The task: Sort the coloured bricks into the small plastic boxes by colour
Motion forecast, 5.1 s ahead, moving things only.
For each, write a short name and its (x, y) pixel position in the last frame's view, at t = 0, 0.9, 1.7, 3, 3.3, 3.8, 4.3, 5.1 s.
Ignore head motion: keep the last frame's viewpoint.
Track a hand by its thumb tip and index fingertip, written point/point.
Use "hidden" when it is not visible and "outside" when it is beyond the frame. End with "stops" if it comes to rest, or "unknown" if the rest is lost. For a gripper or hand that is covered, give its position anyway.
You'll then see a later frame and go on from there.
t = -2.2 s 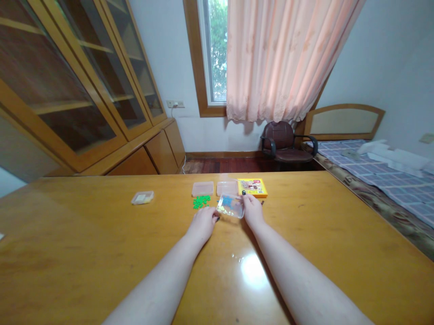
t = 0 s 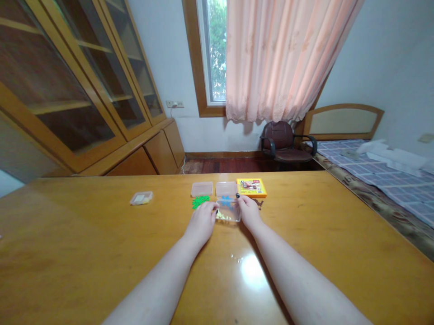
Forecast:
left hand: (214, 213)/(218, 210) (214, 217)/(211, 219) (219, 214)/(220, 205) (210, 216)/(208, 222) (209, 208)/(211, 214) (220, 214)/(220, 214) (206, 214)/(203, 217) (212, 221)/(210, 225)

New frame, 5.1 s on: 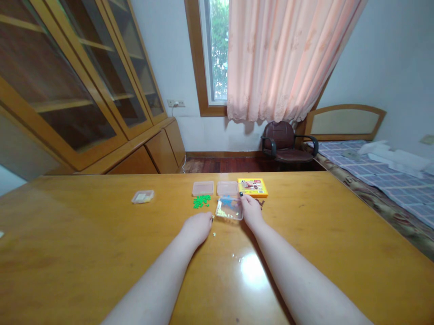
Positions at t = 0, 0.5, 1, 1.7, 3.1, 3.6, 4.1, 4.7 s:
small cream bricks: (222, 213) (222, 214) (222, 213) (223, 211) (225, 208) (227, 204) (222, 217) (225, 205)
left hand: (213, 219)/(211, 224) (209, 206)/(210, 211) (203, 202)/(205, 203) (214, 228)/(206, 229) (214, 227)/(206, 226) (212, 223)/(211, 228) (215, 208)/(215, 208) (215, 218)/(219, 212)

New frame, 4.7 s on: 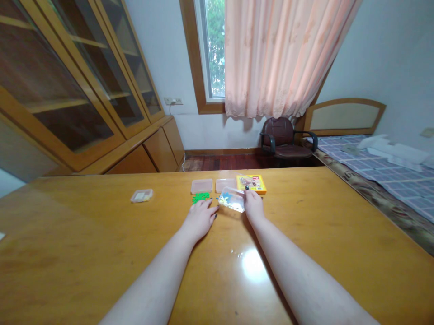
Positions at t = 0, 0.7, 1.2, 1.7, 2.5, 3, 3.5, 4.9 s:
small cream bricks: (224, 202) (224, 203) (222, 206) (223, 206) (221, 213) stops
left hand: (215, 215)/(219, 209) (214, 211)/(212, 212) (205, 202)/(207, 207) (211, 206)/(208, 211) (214, 204)/(214, 208) (225, 214)/(214, 189) (227, 215)/(211, 186) (227, 216)/(216, 197)
right hand: (246, 190)/(242, 195) (245, 191)/(242, 195) (243, 192)/(239, 199) (244, 191)/(239, 197) (238, 195)/(236, 202) (239, 193)/(236, 200) (246, 190)/(236, 198) (239, 191)/(230, 197)

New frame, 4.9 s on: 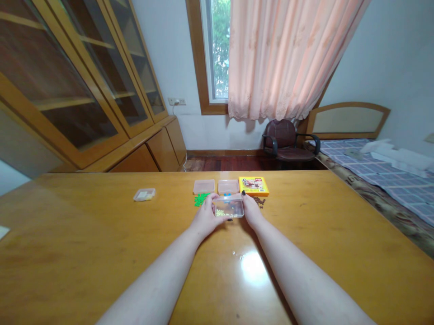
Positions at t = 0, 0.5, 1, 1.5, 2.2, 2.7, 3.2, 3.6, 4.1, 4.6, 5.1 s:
clear plastic box with cream bricks: (229, 208) (226, 204) (226, 205) (227, 204) (229, 202) (227, 202) (227, 202) (225, 203) (181, 190) (174, 191) (170, 191)
small cream bricks: (221, 213) (218, 209) (218, 210) (218, 211) (221, 208) (222, 208) (224, 209) (222, 210) (179, 194) (177, 194) (174, 194)
left hand: (228, 217)/(218, 197) (226, 214)/(214, 190) (226, 213)/(213, 189) (225, 212)/(216, 190) (226, 213)/(214, 187) (218, 202)/(216, 193) (219, 204)/(217, 192) (216, 201)/(215, 190) (172, 186)/(171, 180) (182, 194)/(181, 193) (198, 194)/(192, 182)
right hand: (241, 193)/(232, 198) (238, 196)/(233, 195) (238, 195)/(233, 196) (239, 194)/(233, 196) (238, 196)/(235, 194) (235, 199)/(233, 195) (231, 202)/(231, 192) stops

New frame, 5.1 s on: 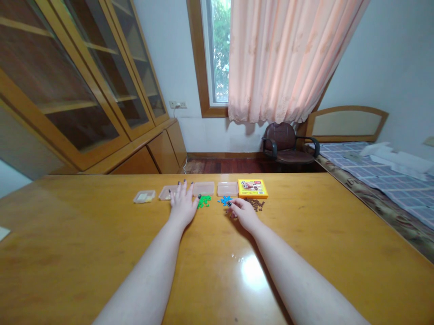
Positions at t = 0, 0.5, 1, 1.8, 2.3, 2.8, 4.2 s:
empty clear plastic box: (203, 188) (201, 191) (198, 186) (235, 197) (236, 196) (232, 198) (225, 204)
left hand: (198, 196)/(193, 184) (199, 197)/(197, 186) (196, 194)/(189, 183) (215, 211)/(214, 197) (239, 255)/(235, 225) (221, 213)/(212, 193) (223, 212)/(215, 187)
right hand: (229, 204)/(228, 205) (229, 205)/(228, 206) (230, 203)/(228, 205) (245, 194)/(243, 195) (246, 194)/(243, 196) (242, 194)/(240, 191) (228, 213)/(227, 197)

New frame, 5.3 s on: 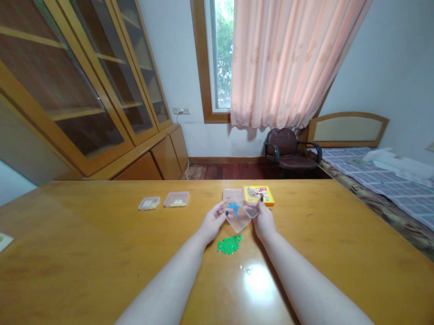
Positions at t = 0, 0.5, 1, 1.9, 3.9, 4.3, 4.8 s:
left hand: (229, 212)/(228, 200) (230, 214)/(228, 202) (231, 214)/(227, 203) (238, 236)/(237, 232) (234, 230)/(232, 230) (237, 228)/(234, 229) (236, 223)/(238, 219)
right hand: (260, 199)/(247, 204) (256, 198)/(241, 203) (249, 201)/(244, 201) (257, 201)/(252, 203) (258, 201)/(251, 202) (257, 200)/(251, 203) (249, 203)/(244, 209)

